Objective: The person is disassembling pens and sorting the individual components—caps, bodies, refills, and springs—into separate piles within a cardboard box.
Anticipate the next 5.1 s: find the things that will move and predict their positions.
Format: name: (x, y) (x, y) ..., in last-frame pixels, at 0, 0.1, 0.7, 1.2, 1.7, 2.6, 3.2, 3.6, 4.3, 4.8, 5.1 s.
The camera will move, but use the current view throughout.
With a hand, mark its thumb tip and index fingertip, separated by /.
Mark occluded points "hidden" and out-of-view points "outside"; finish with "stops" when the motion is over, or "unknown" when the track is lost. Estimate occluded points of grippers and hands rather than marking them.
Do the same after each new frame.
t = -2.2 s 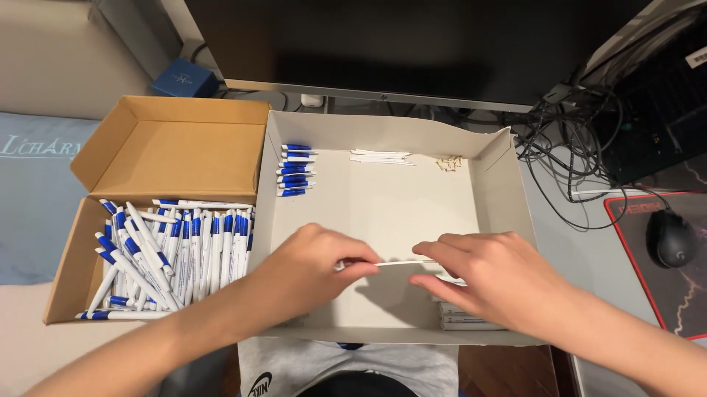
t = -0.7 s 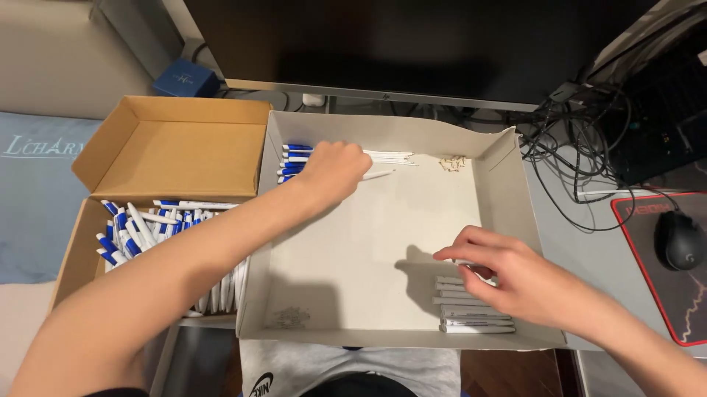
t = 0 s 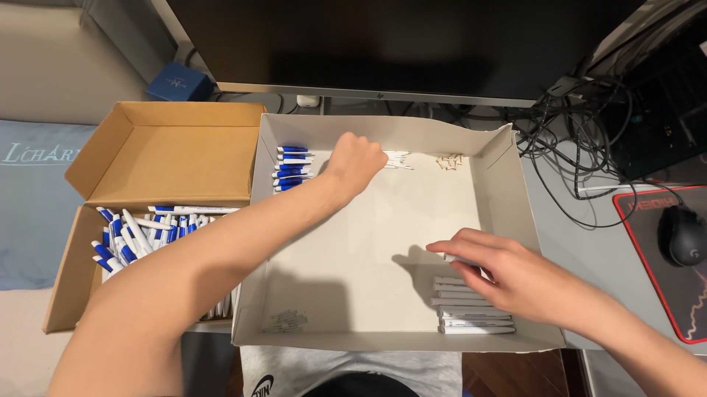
thin white pen refill: (390, 167) (391, 166) (405, 167) (380, 164) stops
white pen barrel: (466, 261) (467, 261) (468, 259) (432, 267) (418, 275) (459, 282) stops
white ballpoint pen body: hidden hidden hidden hidden hidden hidden hidden hidden hidden (150, 215) (288, 235)
left hand: (343, 164)/(361, 180) (345, 162)/(363, 178) (364, 173)/(379, 187) (413, 287)/(421, 273) (407, 283)/(415, 278) (299, 273)/(297, 289) (257, 310)/(273, 318) (249, 225)/(263, 233) (233, 225)/(231, 225) (83, 208)/(80, 198) (212, 282)/(232, 279)
right hand: (461, 268)/(428, 252) (459, 268)/(429, 251) (455, 267)/(443, 253) (434, 270)/(447, 267) (424, 279)/(432, 273) (465, 292)/(445, 281) (470, 329)/(474, 328) (467, 326)/(474, 325) (470, 314)/(471, 312) (480, 301)/(473, 306) (490, 294)/(476, 289)

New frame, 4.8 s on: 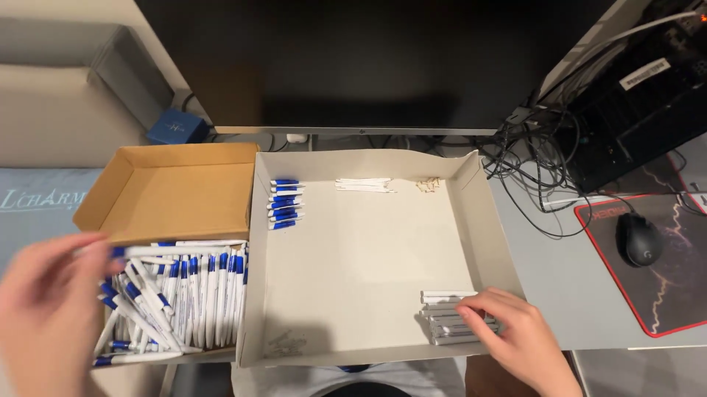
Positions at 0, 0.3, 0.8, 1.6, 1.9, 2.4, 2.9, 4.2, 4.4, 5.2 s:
white ballpoint pen body: (164, 250) (291, 261) (380, 299) (384, 295) stops
left hand: (105, 247)/(102, 239) (225, 308)/(243, 304) (334, 309)/(341, 305) (345, 311)/(346, 297) (344, 305)/(348, 298) (351, 309)/(352, 298) (348, 309)/(354, 297) stops
right hand: (465, 310)/(460, 316) (472, 302)/(461, 299) (405, 310)/(388, 294) (404, 293)/(403, 304) (408, 294)/(405, 308) (407, 294)/(401, 294) (404, 297)/(397, 288) (400, 304)/(402, 303) (399, 301)/(396, 298) (398, 307)/(400, 303)

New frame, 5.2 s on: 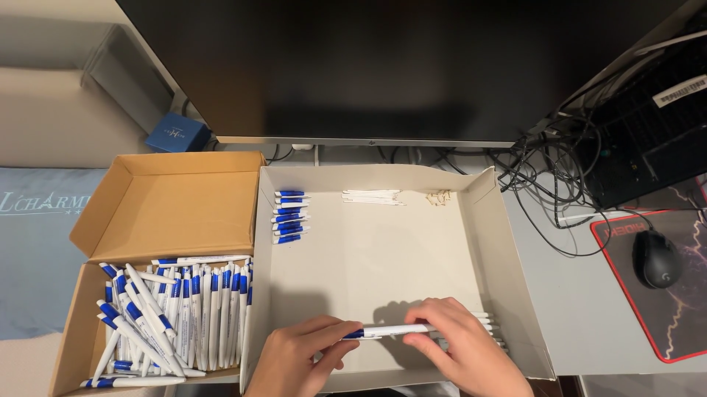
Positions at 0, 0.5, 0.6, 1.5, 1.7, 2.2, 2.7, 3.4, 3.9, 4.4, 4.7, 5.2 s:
white ballpoint pen body: (397, 330) (397, 331) (394, 333) (397, 332) (397, 332) (398, 333) (399, 335) (396, 337) (401, 330) (410, 327) (420, 327) (452, 351)
blue pen cap with white clip: hidden hidden hidden hidden hidden hidden hidden hidden (357, 343) (346, 334) (343, 337) (339, 369)
left hand: (353, 345)/(360, 332) (353, 346)/(360, 333) (354, 346)/(361, 336) (353, 347)/(362, 334) (354, 346)/(361, 336) (353, 346)/(362, 336) (354, 347)/(363, 337) (357, 352)/(365, 339) (349, 342)/(354, 351) (345, 338)/(352, 323) (345, 340)/(356, 317) (338, 358)/(347, 342)
right hand: (407, 338)/(409, 332) (407, 334)/(403, 328) (408, 335)/(408, 340) (406, 337)/(404, 336) (404, 342)/(404, 331) (406, 343)/(401, 324) (403, 345)/(400, 328) (406, 341)/(399, 337) (411, 337)/(404, 327) (413, 337)/(408, 326) (416, 339)/(414, 321) (456, 356)/(444, 360)

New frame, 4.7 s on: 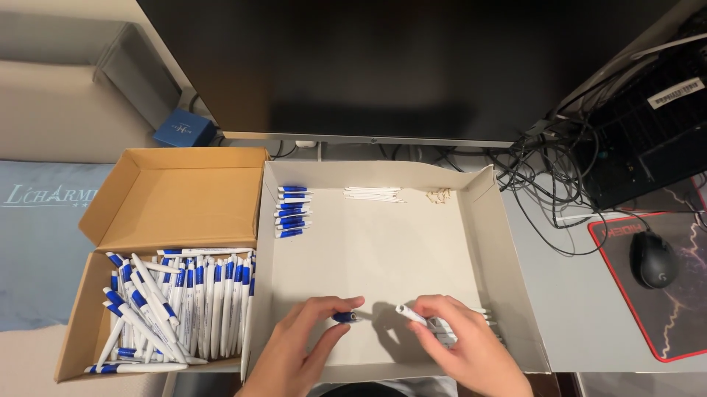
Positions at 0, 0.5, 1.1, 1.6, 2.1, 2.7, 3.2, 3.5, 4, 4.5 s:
white ballpoint pen body: (419, 319) (450, 342) (448, 336) (424, 345) (425, 338) (442, 303) (448, 302) (451, 299) (446, 283) (446, 286)
blue pen cap with white clip: (345, 318) (343, 333) (366, 321) (377, 316) (384, 317) (344, 285) (301, 193) (299, 192) stops
left hand: (346, 327)/(357, 305) (339, 341)/(348, 325) (359, 331)/(363, 315) (352, 329)/(396, 319) (366, 319)/(392, 314) (329, 306)/(358, 277) (291, 204)/(296, 197) (283, 200)/(290, 204) (353, 226)/(361, 219) (407, 280)/(418, 247)
right hand: (415, 331)/(413, 314) (454, 346)/(442, 350) (437, 306)/(428, 339) (407, 301)/(384, 357) (407, 295)/(387, 337) (423, 266)/(426, 302) (427, 273)/(427, 309) (429, 269)/(432, 307) (437, 236)/(434, 271) (434, 238)/(448, 272)

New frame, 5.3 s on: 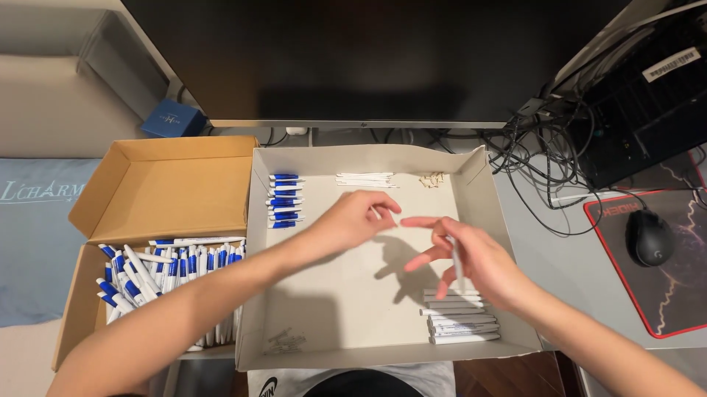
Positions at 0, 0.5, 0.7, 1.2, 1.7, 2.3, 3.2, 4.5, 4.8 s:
white ballpoint pen body: (457, 264) (433, 312) (439, 313) (428, 297) (422, 275) (403, 289) (422, 282) (445, 288) (411, 293)
thin white pen refill: hidden hidden hidden hidden hidden (370, 290) (315, 284) (329, 297) (328, 301)
small metal spring: hidden hidden hidden hidden hidden hidden (346, 275) (360, 288) (356, 293)
left hand: (390, 225)/(396, 214) (416, 183)/(426, 194) (413, 183)/(423, 190) (414, 185)/(436, 185) (407, 280)/(408, 265) (349, 295)/(362, 289) (263, 304)/(287, 297) (283, 314)/(295, 308) (280, 317)/(293, 313)
right hand: (443, 219)/(449, 255) (416, 319)/(431, 327) (421, 320)/(427, 324) (437, 305)/(410, 286) (431, 282)/(423, 275) (409, 292)/(395, 281) (430, 292)/(406, 281) (408, 287)/(403, 293) (373, 293)/(375, 308)

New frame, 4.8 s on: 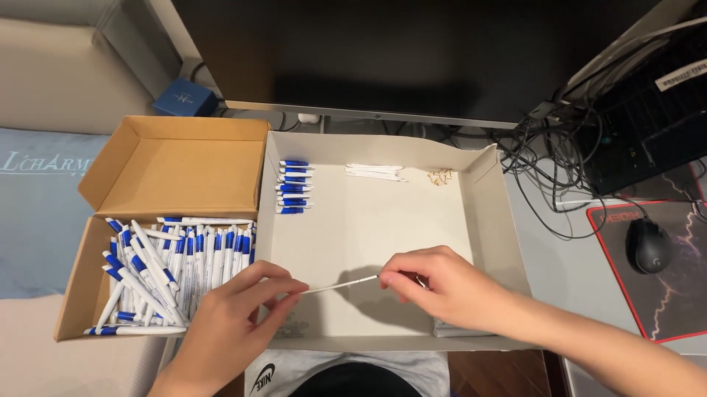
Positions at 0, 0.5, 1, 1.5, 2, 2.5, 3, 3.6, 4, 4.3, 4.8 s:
thin white pen refill: (340, 285) (340, 285) (353, 276) (359, 283) (373, 252) (391, 212) (378, 182) (374, 180) (364, 179) (367, 175) (370, 176)
small metal spring: (368, 278) (371, 280) (372, 301) hidden hidden hidden hidden hidden hidden hidden hidden
left hand: (292, 297)/(305, 294) (293, 298)/(306, 291) (314, 290)/(321, 284) (358, 306)/(352, 291) (290, 295)/(284, 318) (276, 312)/(289, 322) (271, 254)/(278, 264) (221, 250)/(209, 258) (224, 249)/(213, 254) (224, 246)/(217, 238) (224, 248)/(219, 232)
right hand: (385, 279)/(385, 294) (382, 283)/(380, 291) (389, 304)/(383, 299) (370, 302)/(377, 303) (394, 276)/(381, 271) (408, 216)/(400, 214) (414, 186)/(398, 184) (412, 181)/(394, 177) (375, 186)/(384, 191) (379, 193)/(380, 183) (389, 209)/(384, 195)

